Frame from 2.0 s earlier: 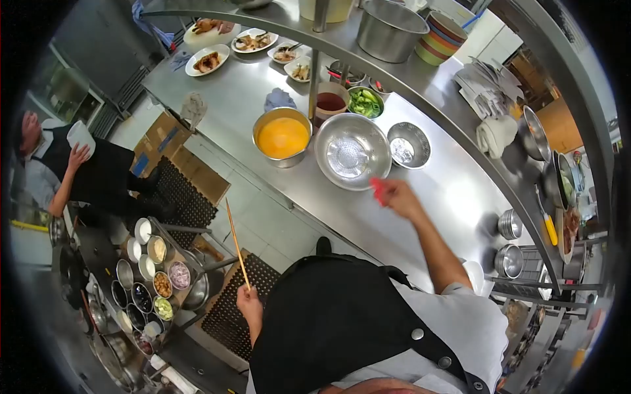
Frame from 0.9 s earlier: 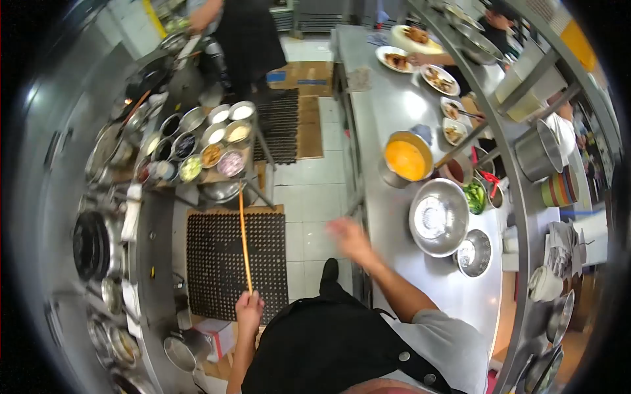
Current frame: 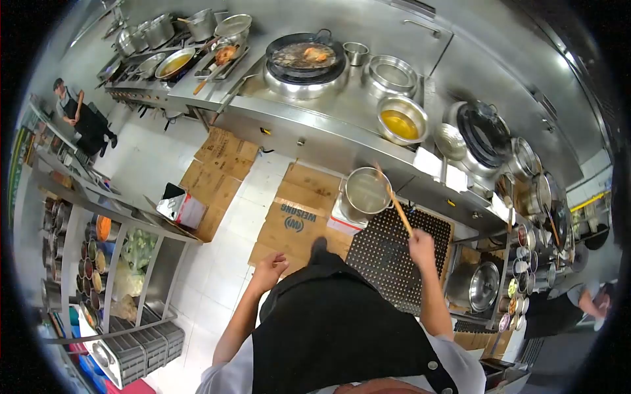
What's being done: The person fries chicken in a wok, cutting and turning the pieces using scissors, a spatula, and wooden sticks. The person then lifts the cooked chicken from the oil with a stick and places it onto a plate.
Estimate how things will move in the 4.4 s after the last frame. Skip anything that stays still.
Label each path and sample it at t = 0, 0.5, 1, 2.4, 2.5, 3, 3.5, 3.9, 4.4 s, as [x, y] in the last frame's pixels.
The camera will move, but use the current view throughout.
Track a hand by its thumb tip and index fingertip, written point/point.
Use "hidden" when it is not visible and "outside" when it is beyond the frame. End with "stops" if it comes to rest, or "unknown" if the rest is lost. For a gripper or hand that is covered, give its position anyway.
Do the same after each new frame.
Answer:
long wooden stick: [395, 201] [343, 56] [320, 36] [233, 58] [232, 58] [230, 52] [245, 43] [290, 122] [291, 374]
whole browned fried chicken: [226, 55] [226, 55] [226, 55] [225, 53] [226, 54] [221, 48] [235, 32] [312, 67] [355, 380]
left hand: [286, 261]/[282, 251] [245, 184]/[239, 182] [217, 116]/[215, 119] [203, 83]/[203, 82] [203, 85]/[203, 84] [202, 84]/[201, 82] [203, 76]/[198, 68] [264, 113]/[263, 115] [305, 304]/[306, 302]
right hand: [413, 235]/[411, 230] [371, 70]/[368, 67] [339, 40]/[338, 40] [243, 63]/[243, 64] [241, 63]/[242, 65] [237, 58]/[237, 61] [252, 56]/[252, 59] [282, 147]/[283, 151] [258, 366]/[258, 362]

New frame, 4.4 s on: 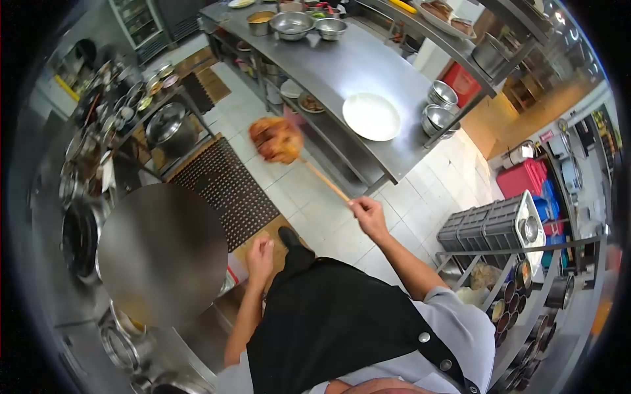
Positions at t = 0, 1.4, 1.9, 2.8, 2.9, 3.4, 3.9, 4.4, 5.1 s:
long wooden stick: [323, 178] [330, 165] outside outside outside outside outside outside outside
whole browned fried chicken: [276, 139] [297, 222] outside outside outside outside outside outside outside
round white plate: [372, 116] [296, 225] outside outside outside outside outside outside outside
left hand: [271, 240]/[270, 240] [293, 257]/[287, 248] outside outside outside outside outside outside outside
right hand: [349, 202]/[348, 205] [378, 174]/[375, 170] [193, 381]/[189, 381] outside outside outside outside outside outside

